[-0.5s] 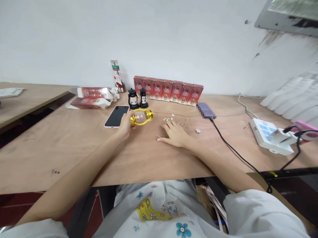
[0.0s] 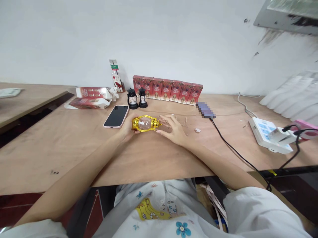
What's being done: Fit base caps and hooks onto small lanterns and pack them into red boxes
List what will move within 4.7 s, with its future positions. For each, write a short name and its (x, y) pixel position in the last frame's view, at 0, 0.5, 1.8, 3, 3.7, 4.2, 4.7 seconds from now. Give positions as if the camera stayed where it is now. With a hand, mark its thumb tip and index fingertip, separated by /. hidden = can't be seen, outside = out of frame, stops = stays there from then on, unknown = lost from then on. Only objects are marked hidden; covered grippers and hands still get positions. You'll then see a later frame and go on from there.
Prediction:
small gold lantern: (146, 124) (145, 124) (146, 124) (152, 119) (155, 118) stops
right hand: (158, 132)/(158, 116) (158, 133)/(157, 117) (158, 134)/(157, 118) (160, 135)/(151, 130) (164, 129)/(158, 121) (157, 144)/(147, 143) (151, 144)/(148, 130)

